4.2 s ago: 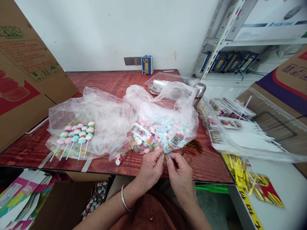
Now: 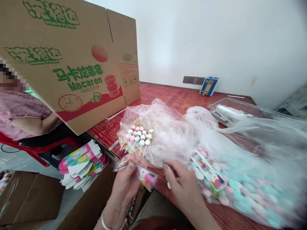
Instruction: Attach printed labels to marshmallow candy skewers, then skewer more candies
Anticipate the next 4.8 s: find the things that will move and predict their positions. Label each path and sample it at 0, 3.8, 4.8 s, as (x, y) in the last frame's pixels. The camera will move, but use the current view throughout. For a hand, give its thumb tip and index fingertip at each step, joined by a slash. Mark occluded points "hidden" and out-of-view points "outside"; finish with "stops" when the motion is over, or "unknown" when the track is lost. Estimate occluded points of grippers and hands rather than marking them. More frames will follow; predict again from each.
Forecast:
marshmallow skewer with blue base candy: (142, 139) outside outside
clear printed candy wrapper: (137, 172) (230, 186) (228, 188)
left hand: (134, 162)/(135, 166) (242, 188)/(237, 186) (241, 183)/(242, 185)
right hand: (167, 166)/(161, 166) outside outside

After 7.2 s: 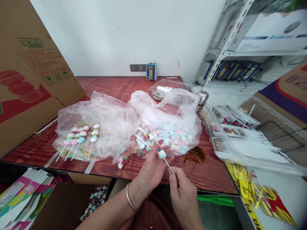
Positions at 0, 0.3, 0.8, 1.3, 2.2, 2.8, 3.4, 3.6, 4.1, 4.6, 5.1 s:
marshmallow skewer with blue base candy: (159, 149) (153, 153) (156, 153) (159, 154) (163, 148) (166, 150) (168, 149) (168, 151) (178, 176) (175, 154) (169, 144)
clear printed candy wrapper: (153, 142) (148, 146) (151, 147) (157, 150) (163, 147) (166, 149) (168, 149) (168, 152) (179, 176) (176, 154) (170, 143)
gold twist tie: hidden hidden hidden hidden hidden hidden hidden (209, 166) (207, 166) (165, 161) (165, 157)
left hand: (157, 141)/(163, 141) (151, 136)/(154, 132) (155, 134)/(154, 138) (160, 138)/(162, 140) (175, 159)/(179, 157) (176, 161)/(178, 161) (174, 163)/(173, 162) (168, 161)/(169, 164) (159, 167)/(166, 175) (159, 160)/(166, 155) (165, 155)/(164, 157)
right hand: (171, 172)/(166, 173) (171, 173)/(164, 180) (168, 175)/(167, 173) (168, 171)/(165, 182) (175, 164)/(172, 170) (176, 166)/(174, 170) (201, 169)/(195, 170) (211, 166)/(208, 163) (208, 164)/(208, 171) (167, 164)/(165, 169) (168, 158)/(167, 162)

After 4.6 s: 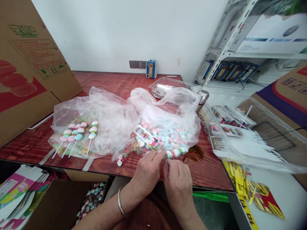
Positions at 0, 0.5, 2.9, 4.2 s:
marshmallow skewer with blue base candy: (176, 153) (170, 143) (154, 167) hidden
clear printed candy wrapper: (177, 152) (170, 141) (156, 165) hidden
left hand: (159, 158)/(166, 153) (166, 154)/(165, 155) (153, 185)/(160, 170) (152, 131)/(156, 129)
right hand: (167, 163)/(166, 167) (169, 157)/(168, 160) (155, 171)/(155, 176) (159, 125)/(157, 129)

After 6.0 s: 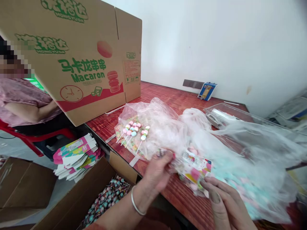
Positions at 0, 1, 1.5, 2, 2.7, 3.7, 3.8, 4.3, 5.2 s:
marshmallow skewer with blue base and pink top: (136, 129) (150, 135) (175, 162) (219, 207) (226, 210) (226, 196) (225, 196) (228, 179) (225, 196)
clear printed candy wrapper: (185, 164) (117, 135) (165, 150) (212, 169) (222, 179) (232, 187) (232, 187) (247, 187) (234, 197)
left hand: (172, 152)/(169, 154) (118, 135)/(117, 134) (163, 143)/(160, 143) (201, 160)/(198, 159) (218, 164)/(216, 166) (221, 166)/(227, 174) (223, 167)/(225, 174) (248, 194)/(242, 199) (224, 168)/(223, 172)

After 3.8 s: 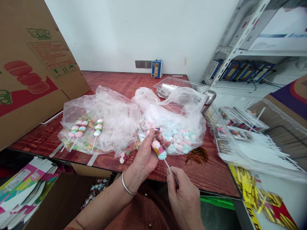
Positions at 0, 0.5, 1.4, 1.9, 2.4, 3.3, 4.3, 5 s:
marshmallow skewer with blue base and pink top: (158, 149) (159, 136) (160, 149) (161, 151) (160, 152) (162, 152) (167, 150) (168, 142)
clear printed candy wrapper: (153, 141) (158, 135) (158, 146) (159, 149) (157, 149) (158, 149) (162, 147) (165, 143)
left hand: (154, 129)/(159, 133) (168, 140)/(170, 145) (158, 129)/(160, 132) (158, 130)/(160, 133) (153, 128)/(157, 129) (156, 128)/(158, 130) (154, 130)/(159, 132) (172, 139)/(173, 140)
right hand: (170, 173)/(167, 174) (172, 166)/(169, 169) (172, 168)/(170, 176) (169, 170)/(167, 169) (169, 167)/(167, 179) (169, 168)/(167, 176) (174, 168)/(171, 168) (173, 161)/(171, 163)

